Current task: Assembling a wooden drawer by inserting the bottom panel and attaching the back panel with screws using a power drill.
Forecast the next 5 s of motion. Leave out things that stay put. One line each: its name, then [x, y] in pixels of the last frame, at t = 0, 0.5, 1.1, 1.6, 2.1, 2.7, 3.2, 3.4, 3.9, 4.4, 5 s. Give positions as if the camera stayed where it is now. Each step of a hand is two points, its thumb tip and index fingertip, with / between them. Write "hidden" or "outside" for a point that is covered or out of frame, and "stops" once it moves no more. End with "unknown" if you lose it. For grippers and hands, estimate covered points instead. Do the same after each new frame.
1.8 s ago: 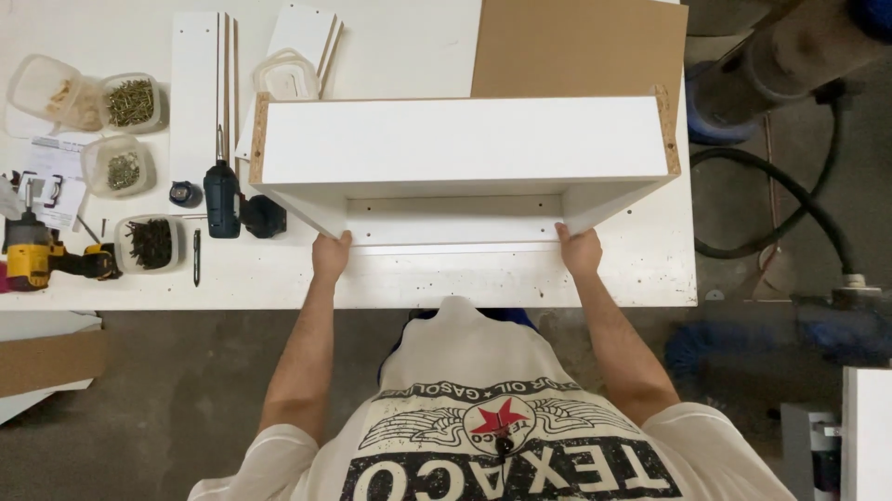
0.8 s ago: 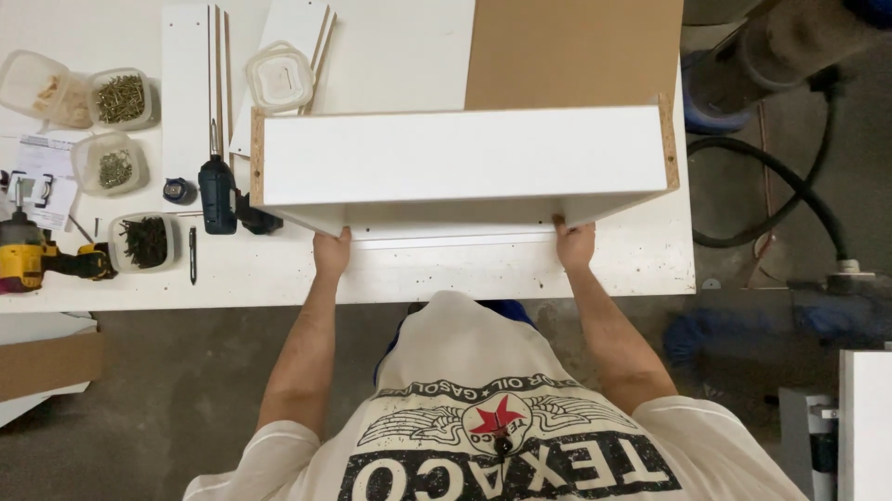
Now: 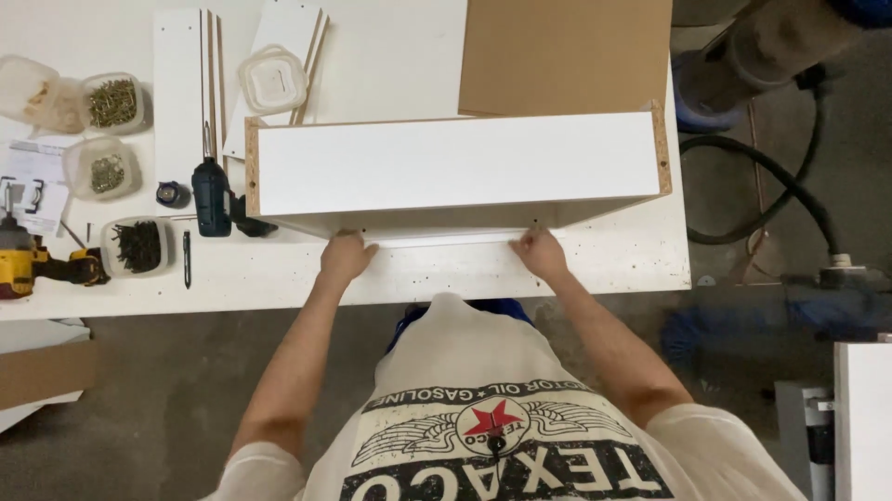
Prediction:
dark blue cordless drill: [217, 199] [217, 199] [217, 199] [217, 199] [217, 199] [232, 257] [273, 328] [281, 328] [337, 315] [424, 309] [419, 284]
small metal screw: hidden hidden hidden hidden hidden [208, 205] [242, 196] [232, 191] [214, 271] [318, 292] [352, 262]
left hand: [374, 247]/[356, 244] [389, 201]/[370, 184] [376, 231]/[359, 211] [308, 300]/[302, 293] [218, 297]/[224, 290] [195, 245]/[204, 241] [269, 208]/[274, 206] [264, 211]/[265, 209] [251, 273]/[258, 265] [334, 291]/[338, 283] [364, 255]/[369, 252]
right hand: [514, 240]/[525, 239] [499, 182]/[512, 191] [477, 208]/[498, 194] [446, 268]/[448, 266] [272, 262]/[273, 256] [202, 264]/[221, 250] [252, 330]/[261, 319] [259, 333]/[271, 322] [314, 328]/[320, 315] [401, 327]/[407, 310] [406, 307]/[413, 290]

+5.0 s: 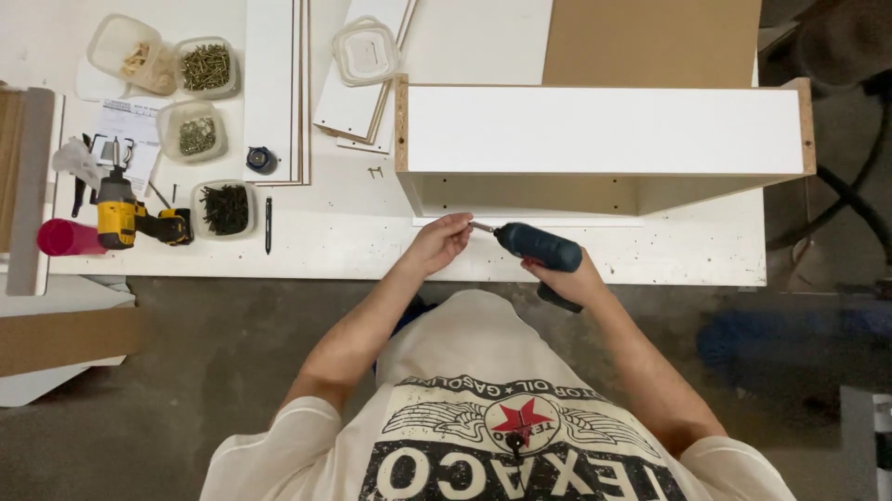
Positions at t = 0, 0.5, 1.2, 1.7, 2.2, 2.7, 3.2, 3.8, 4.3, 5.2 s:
dark blue cordless drill: [538, 249] [490, 188] [491, 174] [468, 171] [467, 174] [478, 174] [542, 272] [519, 304] [552, 305] [686, 299]
small metal screw: [372, 173] [372, 173] [372, 173] [372, 173] [372, 173] [372, 173] [372, 173] [377, 165] [442, 190] [605, 251]
left hand: [466, 221]/[468, 219] [460, 181]/[463, 182] [483, 219]/[472, 203] [486, 223]/[465, 214] [489, 225]/[468, 204] [491, 219]/[469, 198] [421, 228]/[421, 225] [375, 168]/[375, 163] [437, 254]/[437, 249] [606, 251]/[610, 240]
right hand: [528, 270]/[532, 255] [479, 200]/[499, 192] [460, 173]/[479, 175] [466, 178]/[480, 176] [471, 176]/[481, 173] [485, 192]/[491, 183] [528, 288]/[537, 280] [503, 315]/[510, 303] [536, 316]/[538, 307] [672, 318]/[676, 301]

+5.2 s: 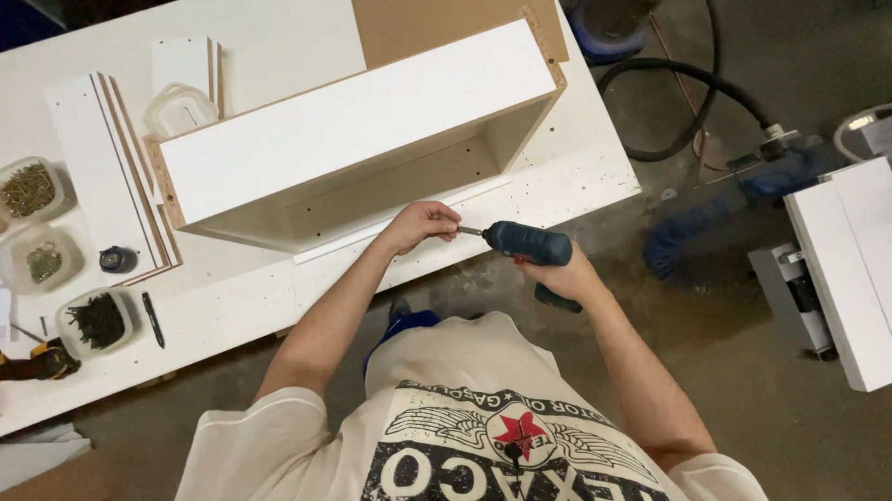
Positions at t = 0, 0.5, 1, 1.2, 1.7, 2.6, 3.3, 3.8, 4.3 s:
dark blue cordless drill: [530, 246] [490, 146] [505, 186] [503, 184] [499, 186] [498, 189] [501, 187] [518, 235] [495, 262]
left hand: [457, 228]/[460, 215] [469, 163]/[466, 165] [463, 171]/[460, 162] [460, 174]/[458, 161] [454, 180]/[460, 162] [452, 181]/[458, 157] [453, 178]/[457, 155] [469, 167]/[466, 141] [398, 265]/[395, 252]
right hand: [524, 269]/[525, 250] [479, 165]/[495, 163] [472, 143]/[489, 151] [472, 141]/[486, 153] [469, 143]/[478, 158] [471, 142]/[477, 158] [474, 152]/[483, 160] [506, 248]/[507, 263] [481, 278]/[485, 276]

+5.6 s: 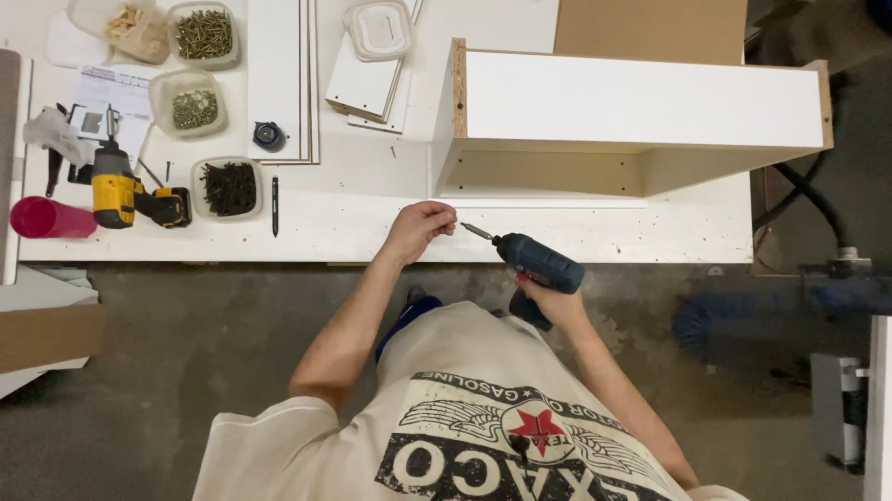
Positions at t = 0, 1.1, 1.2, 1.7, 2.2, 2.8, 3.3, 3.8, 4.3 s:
dark blue cordless drill: [539, 266] [489, 172] [486, 172] [483, 171] [482, 169] [481, 177] [554, 232] [579, 289] [630, 293]
small metal screw: [393, 152] [393, 152] [393, 152] [393, 152] [393, 152] [393, 152] [393, 152] [396, 148] [556, 258]
left hand: [450, 217]/[452, 211] [467, 207]/[459, 187] [468, 207]/[459, 188] [486, 223]/[469, 198] [488, 224]/[469, 197] [487, 225]/[470, 197] [466, 225]/[458, 213] [395, 154]/[389, 151] [528, 252]/[528, 246]
right hand: [518, 276]/[523, 279] [484, 195]/[502, 186] [481, 194]/[500, 185] [484, 187]/[497, 184] [490, 183]/[497, 183] [489, 191]/[499, 189] [537, 250]/[547, 248] [564, 301]/[567, 294] [617, 303]/[617, 302]

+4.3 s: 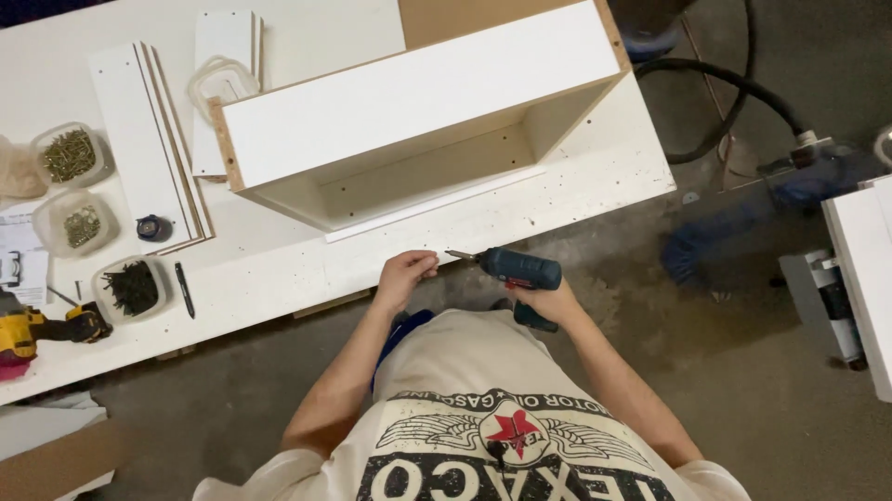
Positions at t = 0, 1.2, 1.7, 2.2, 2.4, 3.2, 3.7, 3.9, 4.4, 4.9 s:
dark blue cordless drill: [521, 271] [543, 138] [540, 136] [541, 137] [541, 136] [536, 138] [538, 141] [531, 138] [532, 132] [565, 177]
left hand: [429, 258]/[429, 251] [507, 170]/[522, 149] [498, 178]/[507, 158] [494, 178]/[510, 165] [493, 178]/[509, 164] [490, 178]/[507, 168] [486, 175]/[506, 167] [486, 176]/[505, 167] [486, 177]/[504, 167] [499, 174]/[513, 154]
right hand: [511, 285]/[512, 284] [546, 159]/[556, 161] [547, 161]/[552, 173] [547, 159]/[552, 171] [546, 159]/[553, 171] [540, 159]/[552, 174] [536, 167]/[547, 166] [536, 162]/[544, 170] [536, 156]/[546, 165] [556, 196]/[568, 196]

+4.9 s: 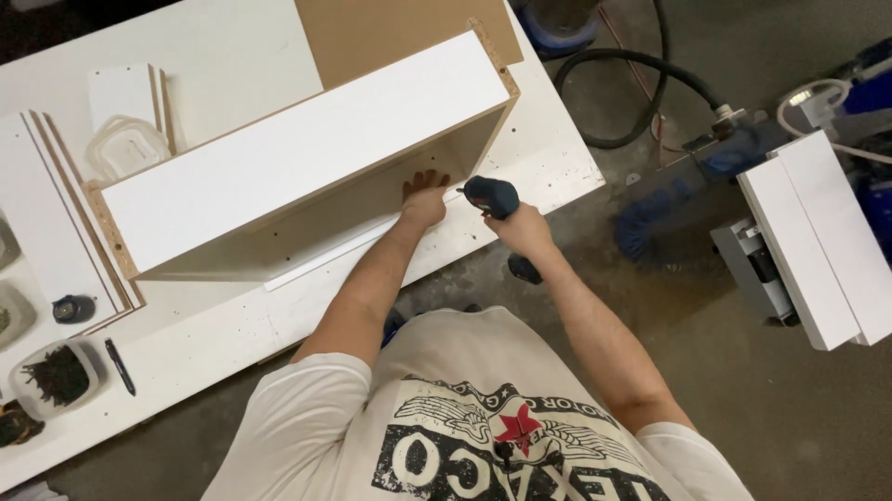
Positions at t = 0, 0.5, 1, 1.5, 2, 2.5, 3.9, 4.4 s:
dark blue cordless drill: [492, 199] [477, 180] [468, 167] [463, 160] [472, 174] [501, 263] [105, 327] [103, 333]
white wooden drawer frame: [318, 164] [318, 164] [318, 164] [318, 164] [318, 164] [318, 164] [318, 164] [333, 175]
left hand: [435, 198]/[446, 175] [427, 200]/[445, 183] [429, 198]/[445, 179] [430, 203]/[445, 183] [429, 202]/[446, 178] [438, 250]/[437, 232] [67, 302]/[107, 295] [67, 315]/[61, 306]
right hand: [486, 220]/[499, 216] [475, 203]/[487, 202] [468, 188]/[480, 196] [465, 176]/[477, 189] [475, 203]/[488, 199] [488, 281]/[488, 263] [292, 290]/[295, 299] [320, 159]/[315, 140]

